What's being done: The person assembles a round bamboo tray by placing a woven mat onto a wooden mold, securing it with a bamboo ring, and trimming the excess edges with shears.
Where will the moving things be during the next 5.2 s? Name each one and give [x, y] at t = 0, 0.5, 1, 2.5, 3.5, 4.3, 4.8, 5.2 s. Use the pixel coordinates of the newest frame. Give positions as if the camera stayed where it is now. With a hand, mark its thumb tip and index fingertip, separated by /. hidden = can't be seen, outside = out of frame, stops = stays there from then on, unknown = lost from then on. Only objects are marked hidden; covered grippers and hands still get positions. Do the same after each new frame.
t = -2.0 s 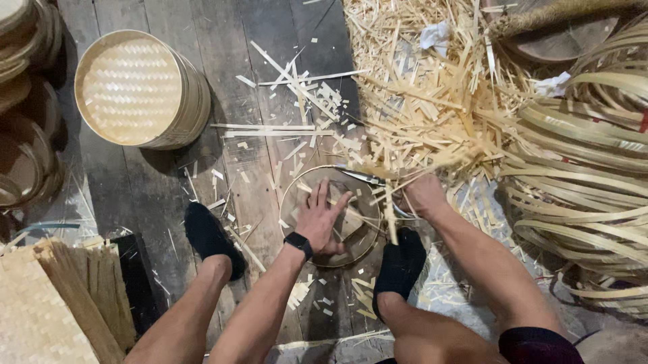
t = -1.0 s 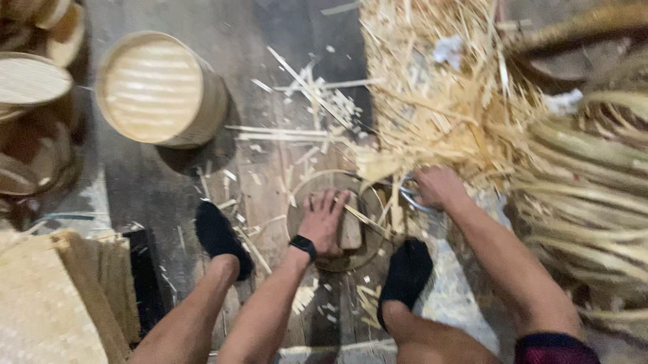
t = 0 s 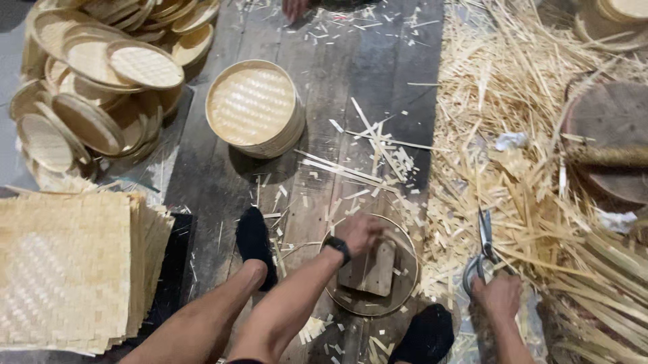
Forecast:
round wooden mold: [370, 266] [375, 270] [374, 270] [380, 259] [383, 234] [383, 227] [422, 246] [413, 240]
round woven bamboo tray: [370, 265] [373, 268] [373, 268] [380, 260] [383, 236] [382, 231] [419, 222] [413, 218]
left hand: [382, 237]/[389, 229] [410, 230]/[403, 221] [418, 245]/[413, 236] [337, 244]/[329, 252] [344, 253]/[344, 254] [358, 255]/[345, 238] [416, 255]/[405, 221] [412, 226]/[406, 207]
right hand: [469, 277]/[490, 276] [419, 266]/[426, 263] [421, 268]/[422, 273] [423, 265]/[428, 266] [422, 258]/[422, 262] [421, 264]/[422, 264] [430, 242]/[416, 239] [423, 228]/[410, 219]

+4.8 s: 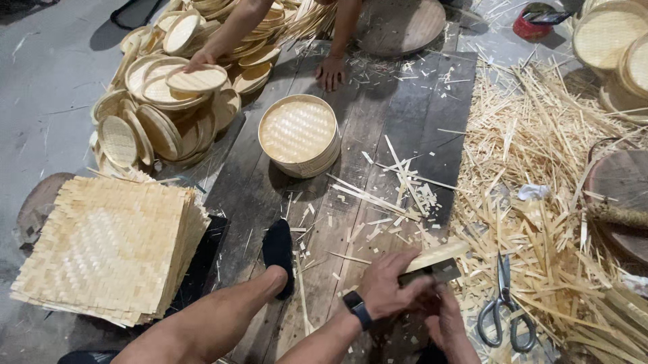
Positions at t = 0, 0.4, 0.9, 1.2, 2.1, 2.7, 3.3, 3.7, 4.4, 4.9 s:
round wooden mold: [430, 281] [421, 273] [435, 304] [412, 279] [396, 275] stops
round woven bamboo tray: [430, 258] [426, 247] [383, 245] [359, 227] [394, 270] [395, 281] [397, 285] [407, 282] [401, 280] [395, 284]
left hand: [425, 280]/[418, 249] [424, 254]/[420, 238] [361, 224]/[360, 218] [308, 203]/[315, 211] [348, 232]/[352, 230] [360, 242]/[357, 243] [363, 244]/[357, 241] [324, 230]/[312, 224] [384, 261]/[379, 240] [376, 242]/[372, 237]
right hand: [438, 282]/[425, 280] [433, 268]/[421, 259] [455, 304]/[441, 290] [446, 301]/[428, 290] [442, 288]/[437, 282] [432, 306]/[434, 294] [433, 314]/[432, 307] [440, 322]/[436, 321] [421, 331]/[409, 345] [419, 335]/[409, 351]

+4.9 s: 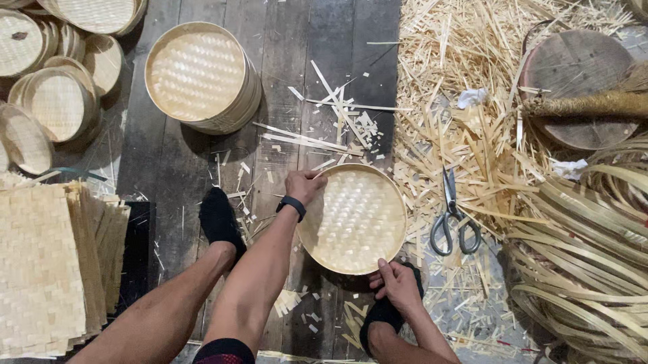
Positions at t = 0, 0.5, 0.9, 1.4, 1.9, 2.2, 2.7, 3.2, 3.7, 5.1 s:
round woven bamboo tray: [351, 218] [360, 204] [245, 74] [192, 63] [198, 60] [219, 70] stops
square woven bamboo mat: [35, 268] [35, 268] [35, 268] [35, 268] [35, 268] [35, 268] [11, 273] outside [347, 219] [370, 224]
left hand: [325, 180]/[320, 175] [348, 270]/[358, 251] [252, 139]/[253, 139] [216, 116]/[221, 103] [218, 113]/[227, 102] [198, 126]/[203, 101] [112, 269]/[48, 259] outside [334, 275]/[342, 257] [300, 196]/[279, 187]
right hand: [381, 261]/[374, 275] [399, 258]/[391, 261] [400, 254]/[394, 257] [400, 250]/[395, 256] [400, 249]/[397, 253] [404, 250]/[405, 246] [374, 261]/[366, 267] [380, 255]/[370, 258] [395, 231]/[398, 236] outside

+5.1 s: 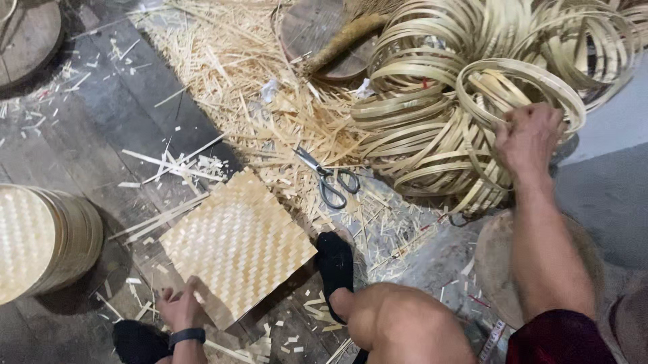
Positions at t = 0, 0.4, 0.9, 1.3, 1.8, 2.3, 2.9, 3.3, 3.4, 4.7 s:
thin bamboo ring: [520, 96] [519, 121] [244, 207] [266, 239] [288, 318] [266, 274] [224, 246] [203, 215] [202, 214] [235, 271]
thin bamboo ring: [526, 93] [542, 49] [491, 112] stops
left hand: [194, 279]/[170, 288] [180, 260]/[150, 263] [138, 221]/[163, 208] [178, 254]/[198, 243] [159, 241]/[206, 277] [170, 246]/[215, 263] [123, 259]/[144, 279] [121, 273]/[141, 277] [125, 274]/[142, 272] [149, 248]/[162, 270]
right hand: [496, 124]/[508, 114] [517, 100]/[515, 103] [320, 259]/[308, 246] [244, 194]/[239, 165] [204, 280]/[202, 279] [196, 269]/[192, 246] [268, 160]/[264, 178] [279, 159]/[261, 182] [280, 162]/[263, 180] [255, 196]/[273, 220]

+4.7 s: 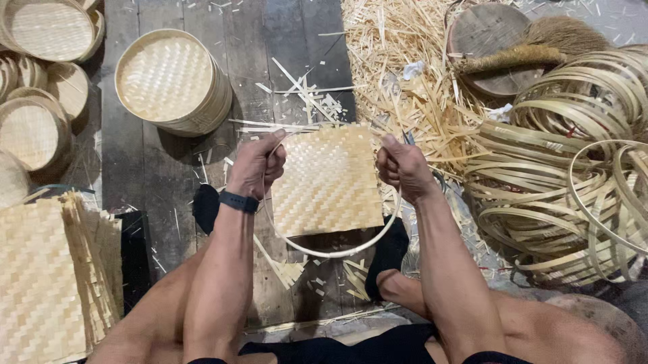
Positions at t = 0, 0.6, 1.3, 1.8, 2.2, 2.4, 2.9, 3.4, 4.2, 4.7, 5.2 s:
thin bamboo ring: [332, 190] [333, 169] [319, 166] [318, 177] [320, 180] [319, 181] [319, 186] [320, 185] [324, 183] [324, 185] [327, 193]
left hand: [279, 132]/[278, 155] [259, 142]/[275, 159] [247, 143]/[260, 158] [274, 186]/[268, 177] [275, 191]/[269, 185] [274, 193]/[267, 188] [276, 197]/[271, 193] [276, 196]/[270, 192] [303, 156]/[295, 147] [317, 143]/[315, 140] [317, 149]/[316, 147]
right hand: [387, 138]/[387, 167] [400, 136]/[394, 159] [381, 151]/[374, 157] [363, 171]/[368, 164] [364, 172]/[368, 168] [363, 172]/[366, 168] [363, 176]/[368, 173] [363, 177]/[368, 174] [324, 226]/[315, 185] [321, 240]/[310, 195] [326, 238]/[332, 244]

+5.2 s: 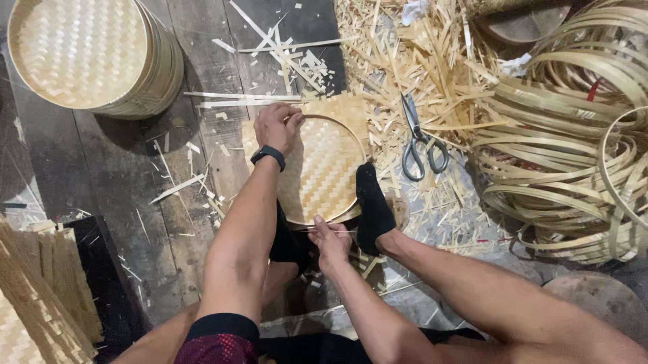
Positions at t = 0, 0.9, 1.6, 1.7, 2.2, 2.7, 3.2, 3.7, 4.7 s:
square woven bamboo mat: [309, 162] [314, 163] [315, 165] [314, 166] [317, 165] [314, 171] [312, 175] stops
right hand: [318, 219]/[325, 223] [303, 231]/[302, 183] [313, 208]/[304, 187] [312, 231]/[304, 188] [304, 226]/[301, 188] [318, 111]/[317, 111] [315, 114]/[316, 117] [338, 121]/[336, 129] [335, 116]/[341, 115]

